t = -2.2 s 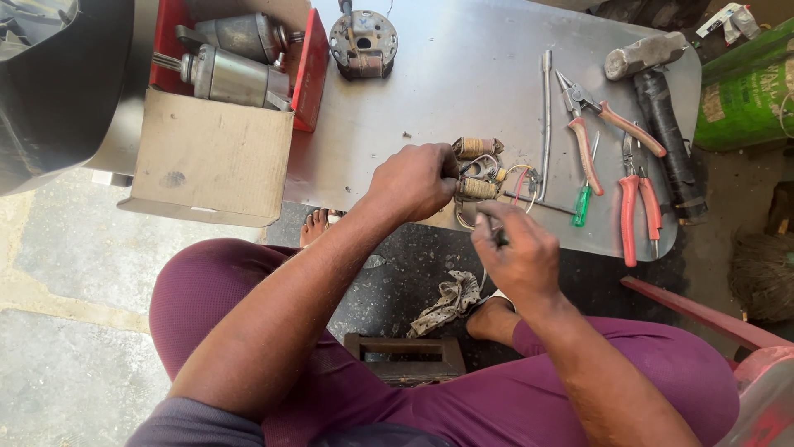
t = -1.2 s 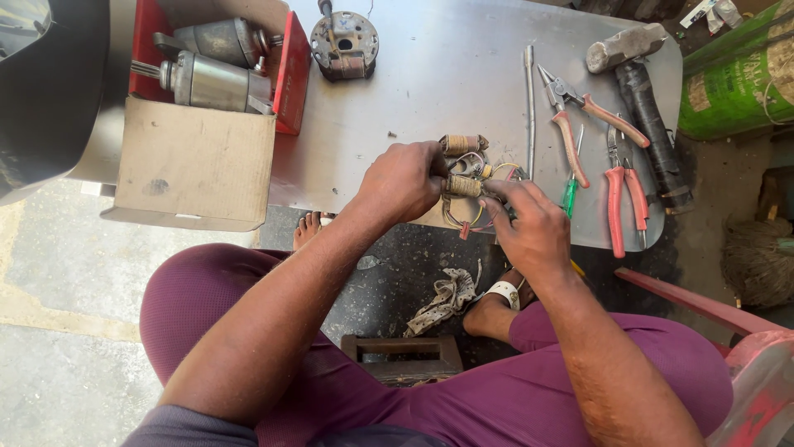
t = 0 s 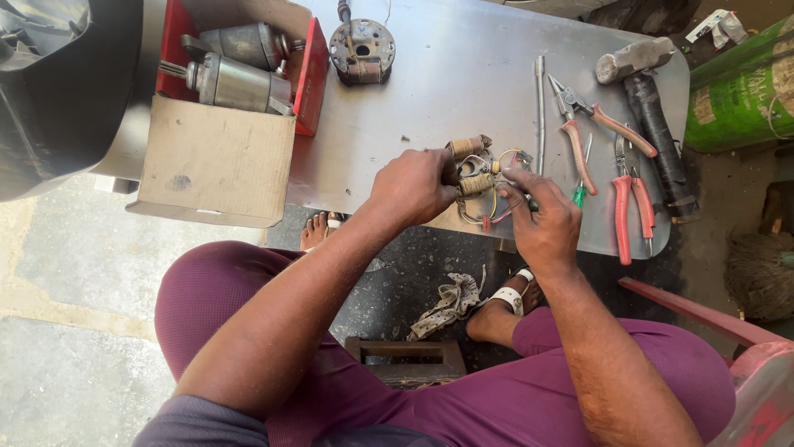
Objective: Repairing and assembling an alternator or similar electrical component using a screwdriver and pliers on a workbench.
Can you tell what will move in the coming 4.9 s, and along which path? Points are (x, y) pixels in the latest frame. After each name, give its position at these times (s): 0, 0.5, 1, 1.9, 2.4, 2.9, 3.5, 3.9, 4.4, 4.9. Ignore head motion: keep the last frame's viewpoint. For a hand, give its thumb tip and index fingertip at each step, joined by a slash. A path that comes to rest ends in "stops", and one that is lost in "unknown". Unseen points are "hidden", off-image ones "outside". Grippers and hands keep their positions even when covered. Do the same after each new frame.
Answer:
long yellow screwdriver with green handle: hidden hidden (519, 267) hidden hidden hidden (552, 267) hidden hidden hidden
left hand: (452, 192)/(447, 181) (447, 190)/(444, 187) (449, 190)/(446, 189) (435, 174)/(434, 171) (439, 193)/(434, 185) (443, 190)/(440, 189) (443, 184)/(452, 163) (451, 174)/(450, 170) (449, 177)/(453, 172) (448, 185)/(457, 180)
right hand: (501, 189)/(512, 168) (486, 195)/(491, 183) (501, 190)/(506, 181) (508, 194)/(519, 179) (492, 199)/(501, 176) (474, 208)/(480, 201) (468, 216)/(476, 211) (481, 209)/(487, 198) (472, 206)/(478, 200) (474, 207)/(480, 200)

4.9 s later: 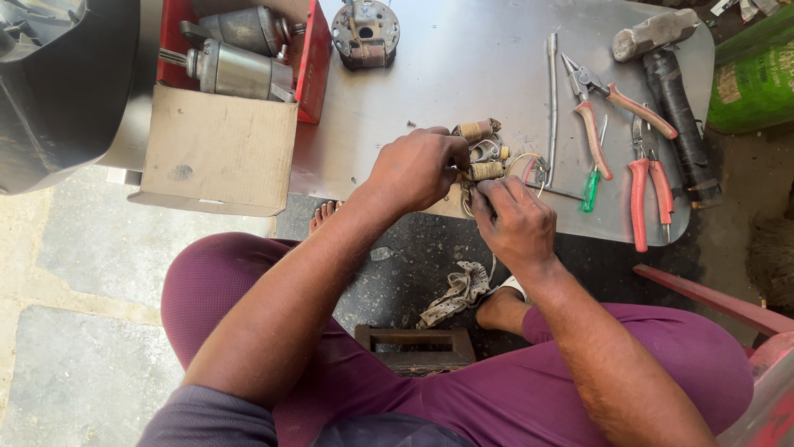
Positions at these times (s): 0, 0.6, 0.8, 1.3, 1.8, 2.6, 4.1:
long yellow screwdriver with green handle: hidden (557, 279) (568, 279) (578, 196) hidden hidden hidden
left hand: (451, 173)/(460, 168) (448, 164)/(455, 165) (447, 164)/(453, 168) (443, 171)/(457, 169) (439, 167)/(452, 151) (450, 171)/(460, 170) (463, 187)/(465, 187)
right hand: (477, 195)/(483, 187) (540, 191)/(540, 187) (552, 189)/(552, 191) (543, 172)/(555, 164) (487, 184)/(487, 158) (483, 186)/(478, 162) (475, 210)/(479, 191)

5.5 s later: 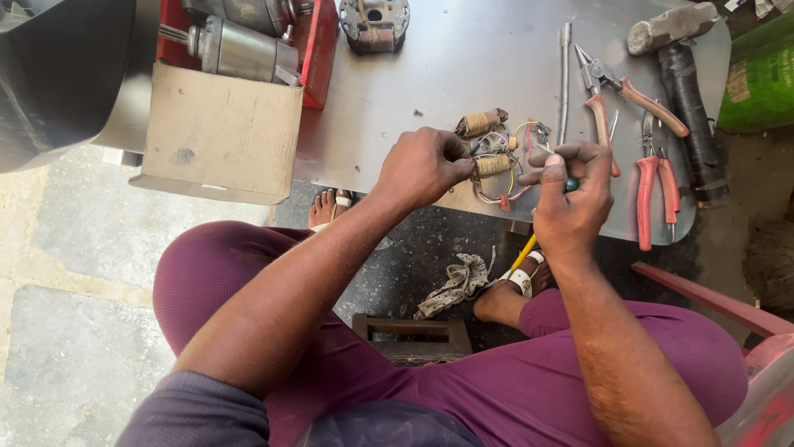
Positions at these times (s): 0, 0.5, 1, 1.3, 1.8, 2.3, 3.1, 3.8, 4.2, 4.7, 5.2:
stator coil assembly with wires: (491, 149) (490, 146) (487, 141) (487, 139) (488, 139) (487, 139) (493, 141) (499, 141) (521, 153) (512, 164) (514, 164)
long yellow screwdriver with green handle: (527, 248) (542, 270) hidden hidden hidden hidden hidden (519, 267) (530, 248) (536, 247) (544, 241)
left hand: (467, 169)/(461, 161) (469, 168)/(460, 162) (465, 167)/(462, 163) (468, 166)/(463, 162) (471, 165)/(465, 159) (455, 160)/(459, 153) (452, 156)/(446, 143) (465, 148)/(454, 156) (501, 137)/(496, 97) (499, 146)/(498, 131) (499, 146)/(494, 134)
right hand: (553, 160)/(560, 154) (532, 170)/(540, 162) (498, 170)/(499, 157) (494, 173)/(493, 156) (489, 177)/(490, 160) (488, 177)/(480, 159) (485, 171)/(486, 163) (485, 179)/(489, 159) (530, 163)/(548, 138) stops

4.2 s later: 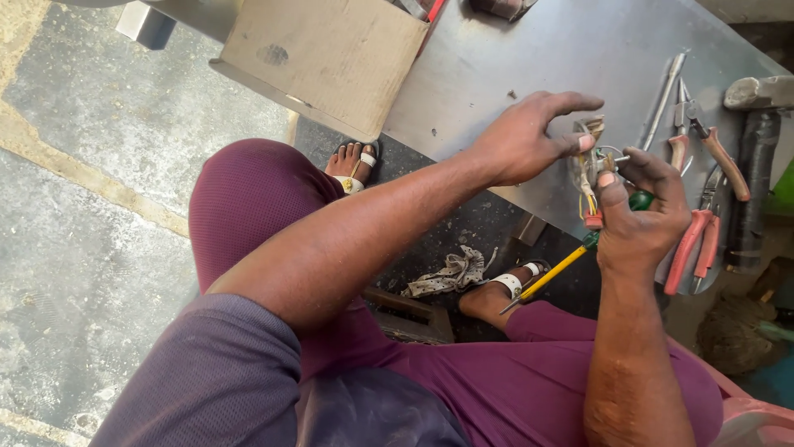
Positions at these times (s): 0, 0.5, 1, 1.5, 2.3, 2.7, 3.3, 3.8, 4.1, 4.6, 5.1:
stator coil assembly with wires: (594, 164) (581, 172) (585, 172) (581, 174) (576, 182) (579, 182) (577, 182) (576, 182) (572, 179) (573, 161) (580, 165)
long yellow screwdriver with green handle: (573, 257) (577, 258) (589, 254) (616, 257) (605, 256) (620, 263) (607, 256) (612, 262) (606, 260) (578, 250) (602, 246)
left hand: (588, 142)/(590, 102) (585, 150)/(584, 135) (586, 150)/(582, 137) (584, 159)/(583, 145) (582, 165)/(582, 152) (582, 166)/(583, 153) (584, 166)/(585, 153) (581, 167)/(584, 153) (578, 169)/(584, 154) (581, 184)/(606, 102) (580, 193)/(595, 121)
right hand: (604, 176)/(629, 158) (605, 178)/(624, 157) (606, 176)/(625, 154) (617, 164)/(620, 167) (616, 159)/(603, 189) (621, 159)/(609, 193) (609, 165)/(600, 194) (622, 160)/(605, 195) (604, 166)/(593, 195) (598, 161)/(574, 183) (702, 162)/(655, 205)

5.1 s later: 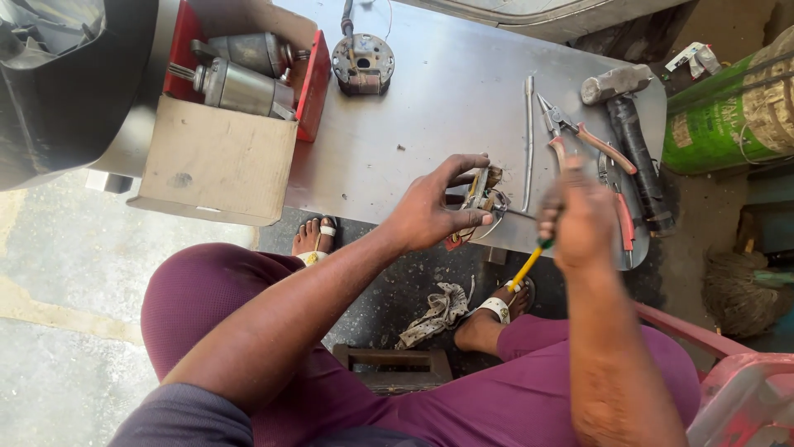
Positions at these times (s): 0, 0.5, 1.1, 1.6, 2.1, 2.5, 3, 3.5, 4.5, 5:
stator coil assembly with wires: (483, 196) (474, 192) (477, 190) (474, 188) (487, 181) (492, 178) (482, 176) (483, 176) (482, 150) (481, 159)
long yellow screwdriver with green handle: (532, 258) (631, 226) (624, 219) (624, 214) (652, 192) (665, 195) (657, 171) (653, 173) (650, 173) (647, 185)
left hand: (490, 220)/(483, 157) (475, 206)/(485, 158) (475, 202)/(483, 155) (470, 200)/(479, 155) (470, 183)/(461, 128) (475, 168)/(463, 123) (479, 174)/(459, 127) (486, 177)/(463, 123) (508, 174)/(475, 114) (506, 174)/(474, 131)
right hand: (580, 164)/(563, 209) outside/(776, 275) outside/(772, 268) outside/(773, 261) (654, 198)/(728, 165) (630, 172)/(689, 150) (603, 171)/(641, 142) (573, 173)/(623, 142) (631, 157)/(636, 155) (618, 172)/(642, 149)

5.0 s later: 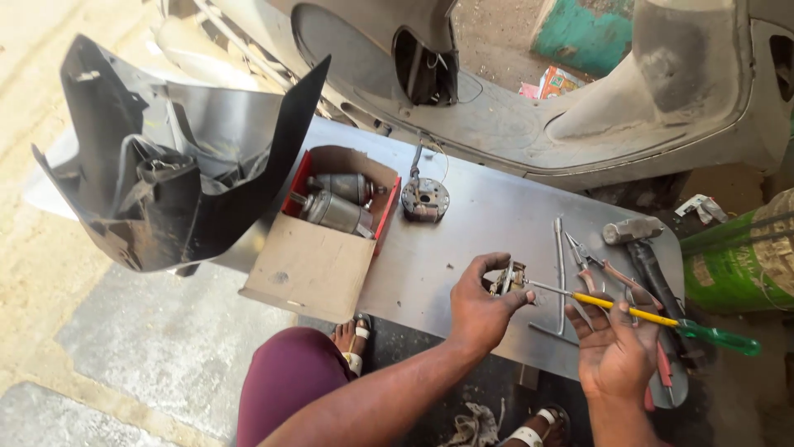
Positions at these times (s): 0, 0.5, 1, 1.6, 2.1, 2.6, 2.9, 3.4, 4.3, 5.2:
stator coil assembly with wires: (509, 279) (494, 285) (497, 288) (493, 291) (493, 295) (492, 306) stops
long yellow screwdriver with green handle: (645, 315) (614, 316) (623, 314) (625, 319) (627, 321) (624, 321) (621, 323) (612, 319) stops
left hand: (529, 293)/(502, 257) (513, 296)/(491, 271) (504, 299)/(488, 272) (502, 296)/(483, 271) (503, 302)/(484, 279) (501, 312)/(480, 292) stops
right hand: (620, 302)/(636, 286) (601, 306)/(613, 302) (604, 308)/(618, 299) (594, 307)/(609, 302) (604, 303)/(616, 295) (593, 314)/(605, 302) (593, 312)/(606, 299) (582, 314)/(591, 299) (580, 313)/(590, 298) (576, 318)/(589, 300)

